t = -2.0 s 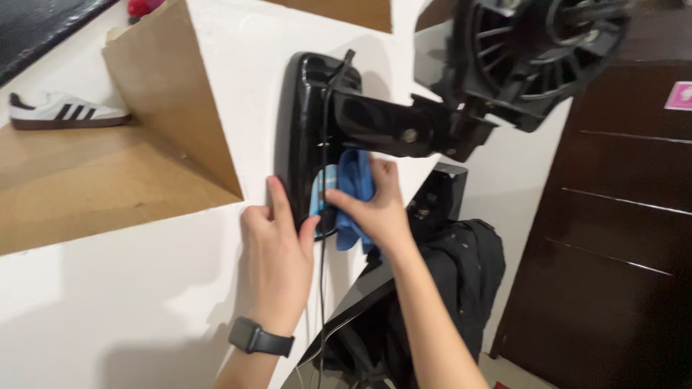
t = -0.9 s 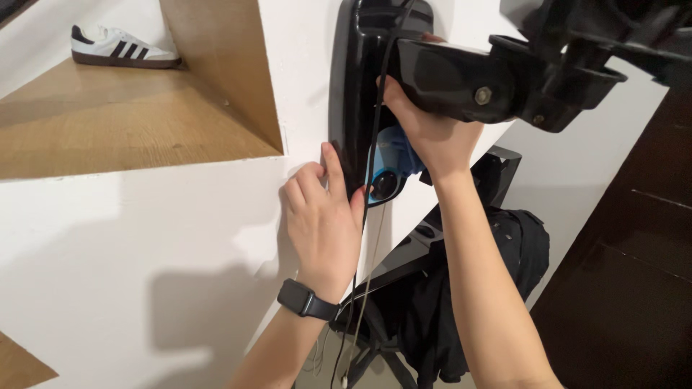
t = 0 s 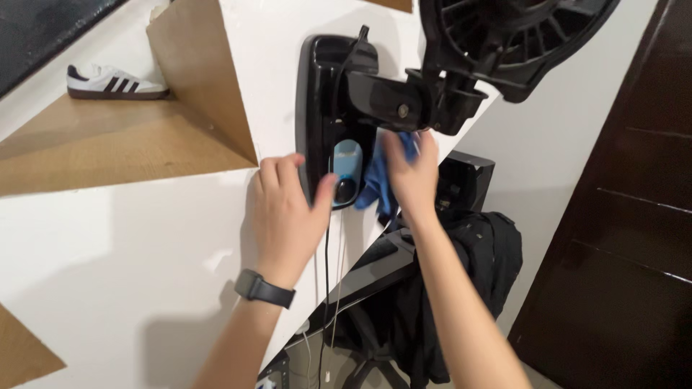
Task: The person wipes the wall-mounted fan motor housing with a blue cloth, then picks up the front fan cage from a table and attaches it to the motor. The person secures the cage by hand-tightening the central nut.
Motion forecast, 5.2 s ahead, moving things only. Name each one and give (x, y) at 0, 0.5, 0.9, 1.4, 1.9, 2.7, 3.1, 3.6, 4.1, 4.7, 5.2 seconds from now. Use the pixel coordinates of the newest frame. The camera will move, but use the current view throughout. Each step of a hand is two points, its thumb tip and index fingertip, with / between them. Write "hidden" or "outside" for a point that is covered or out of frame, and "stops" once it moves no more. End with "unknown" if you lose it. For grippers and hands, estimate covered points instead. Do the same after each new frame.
light blue microfiber cloth: (381, 182) (354, 165) (382, 192) (387, 155) (487, 77) (582, 19) outside outside outside (626, 19) (576, 103)
left hand: (332, 180)/(300, 158) (334, 168)/(323, 161) (334, 144)/(323, 121) (396, 73)/(365, 21) (482, 87)/outside (498, 93)/outside (502, 108)/outside (503, 118)/(373, 57) (507, 125)/(378, 85) (504, 144)/(397, 86) (515, 145)/(416, 88)
right hand: (389, 134)/(397, 126) (384, 136)/(373, 128) (407, 181)/(400, 162) (385, 85)/(367, 86) (478, 7)/(458, 3) outside outside outside outside (589, 29)/outside (542, 101)/(635, 60)

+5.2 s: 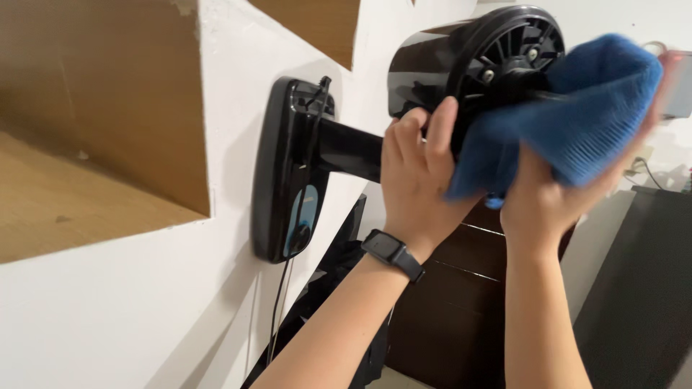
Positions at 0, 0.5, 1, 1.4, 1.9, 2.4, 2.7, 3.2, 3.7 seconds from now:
light blue microfiber cloth: (568, 119) (532, 149) (366, 119) (358, 82) (433, 147) (522, 223) (455, 274) (352, 181) (463, 127)
left hand: (494, 154)/(445, 100) (474, 159)/(448, 120) (483, 185)/(434, 115) (484, 190)/(445, 127) (479, 180)/(434, 121) (416, 221)/(379, 189) (413, 255)/(409, 254) (330, 159)/(341, 151) outside/(480, 9)
right hand: (529, 118)/(624, 89) (545, 123)/(550, 113) (462, 112)/(461, 100) (418, 116)/(414, 105) (415, 128)/(407, 116) (496, 169)/(476, 154) (491, 229)/(468, 219) (490, 207)/(473, 210) (624, 81)/(553, 57)

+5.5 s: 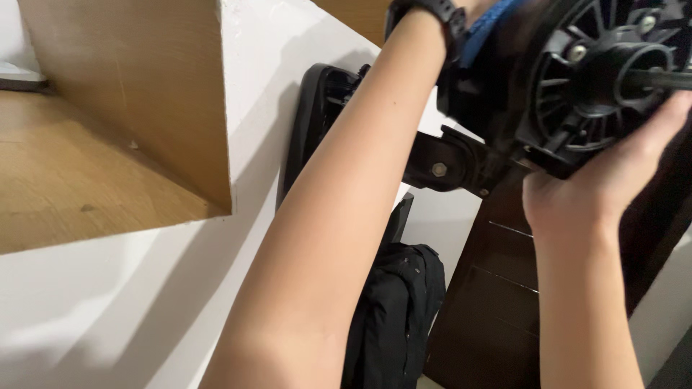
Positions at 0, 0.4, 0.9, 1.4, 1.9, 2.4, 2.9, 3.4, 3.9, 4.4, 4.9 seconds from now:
light blue microfiber cloth: (487, 27) (457, 60) (509, 29) (467, 268) (485, 125) (447, 130) (318, 162) (319, 189) (324, 195) (342, 263) (297, 236)
black power cord: (301, 277) (301, 277) (301, 277) (301, 277) (301, 277) (301, 277) (301, 277) (301, 277) (227, 306) (228, 307) (218, 319)
left hand: outside/(510, 4) outside/(456, 13) (494, 61)/outside (453, 242)/(428, 222) (497, 90)/outside (477, 80)/(401, 8) (264, 180)/(233, 140) (270, 358)/(242, 328) (240, 385)/(243, 375) outside/(239, 380) outside/(236, 378)
right hand: outside/(618, 50) (683, 89)/(604, 54) (623, 87)/(552, 48) (524, 260)/(441, 219) (524, 85)/(483, 65) (426, 133)/(412, 112) (315, 151)/(328, 129) (295, 218)/(303, 174) (319, 201)/(326, 180) (314, 275)/(328, 249) (272, 257)/(272, 238)

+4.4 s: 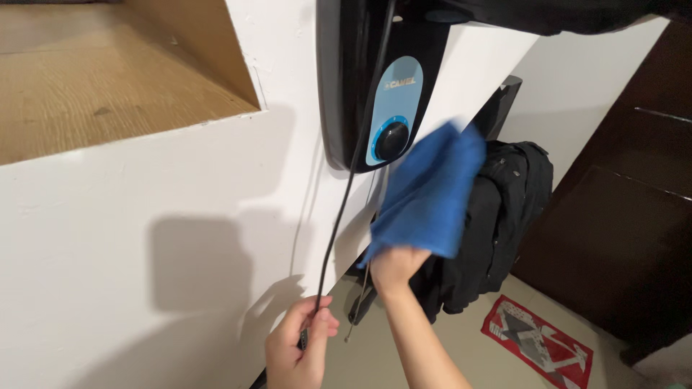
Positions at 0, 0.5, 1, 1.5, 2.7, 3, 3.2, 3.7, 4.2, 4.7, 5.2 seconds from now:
light blue microfiber cloth: (430, 194) (383, 166) (387, 277) (403, 379) (437, 221) (416, 236) (451, 222) (393, 212) (364, 188) (379, 316) outside
black power cord: (330, 249) (330, 259) outside (342, 259) (329, 249) stops
beige pull string: (362, 286) (362, 286) (362, 286) (362, 286) (444, 327) (456, 333) (424, 241) (451, 322) (414, 301) (375, 222) (385, 260)
left hand: (324, 311)/(328, 299) (320, 314)/(326, 300) (384, 364)/(384, 352) (352, 335)/(336, 311) (449, 295)/(449, 285) (442, 339)/(443, 330) (441, 361)/(443, 353) outside/(482, 386) outside outside (418, 371)/(413, 358)
right hand: (399, 207)/(414, 178) (354, 188)/(355, 169) (390, 299)/(408, 254) (416, 376)/(413, 352) (443, 199)/(437, 174) (408, 207)/(409, 196) (443, 193)/(431, 185) (390, 183)/(381, 164) (364, 144)/(353, 138) (394, 285)/(380, 263) outside

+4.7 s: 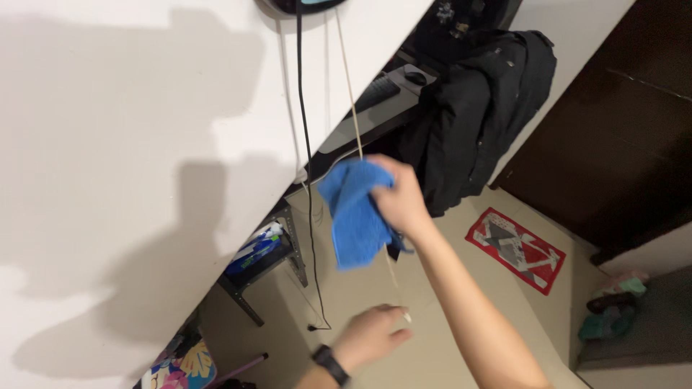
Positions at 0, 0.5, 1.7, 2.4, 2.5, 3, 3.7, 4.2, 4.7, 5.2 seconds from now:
light blue microfiber cloth: (357, 211) (394, 331) (471, 339) (480, 349) (477, 347) (506, 381) outside outside hidden hidden
beige pull string: (356, 124) (360, 159) (383, 173) (378, 171) (376, 173) (349, 245) hidden hidden hidden hidden
left hand: (405, 332)/(403, 315) (391, 262)/(388, 255) (467, 305)/(469, 293) (471, 305)/(470, 304) (467, 306)/(468, 305) (401, 300)/(397, 295) outside outside outside unknown
right hand: (372, 184)/(359, 164) (393, 308)/(384, 295) (480, 301)/(468, 303) (482, 322)/(478, 307) (478, 326)/(476, 310) (538, 369)/(532, 357) outside unknown

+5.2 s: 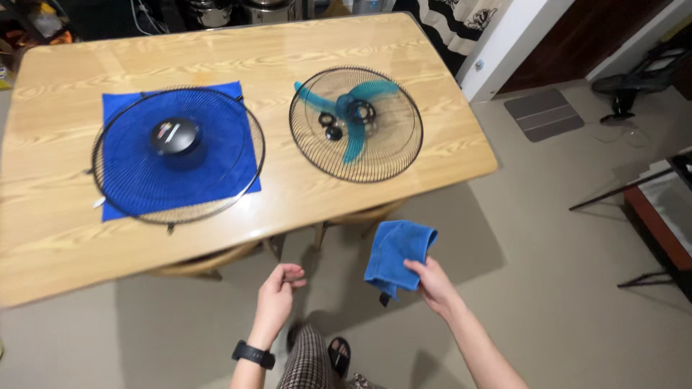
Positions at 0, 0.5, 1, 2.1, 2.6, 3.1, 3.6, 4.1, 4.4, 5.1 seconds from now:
light blue microfiber cloth: (398, 256) (452, 144) (447, 111) stops
black wire fan cage with open hub: (357, 122) (357, 122) (357, 122) (357, 122) (364, 139) (368, 142) (372, 131) (351, 89) (364, 84) (342, 130)
left hand: (286, 284)/(297, 270) (296, 197)/(299, 197) (312, 162)/(314, 161) (335, 160)/(326, 151) (327, 157)/(301, 151) (314, 157)/(294, 182) (289, 157)/(305, 175) (235, 163)/(253, 169) (235, 162)/(250, 169) (272, 237)/(268, 221)
right hand: (406, 262)/(402, 255) (460, 157)/(458, 153) (412, 144)/(416, 130) (346, 164)/(339, 153) (415, 115)/(417, 123) (417, 109)/(419, 120) (433, 91)/(432, 103) (429, 39)/(420, 57) (441, 34)/(430, 50) (435, 164)/(421, 152)

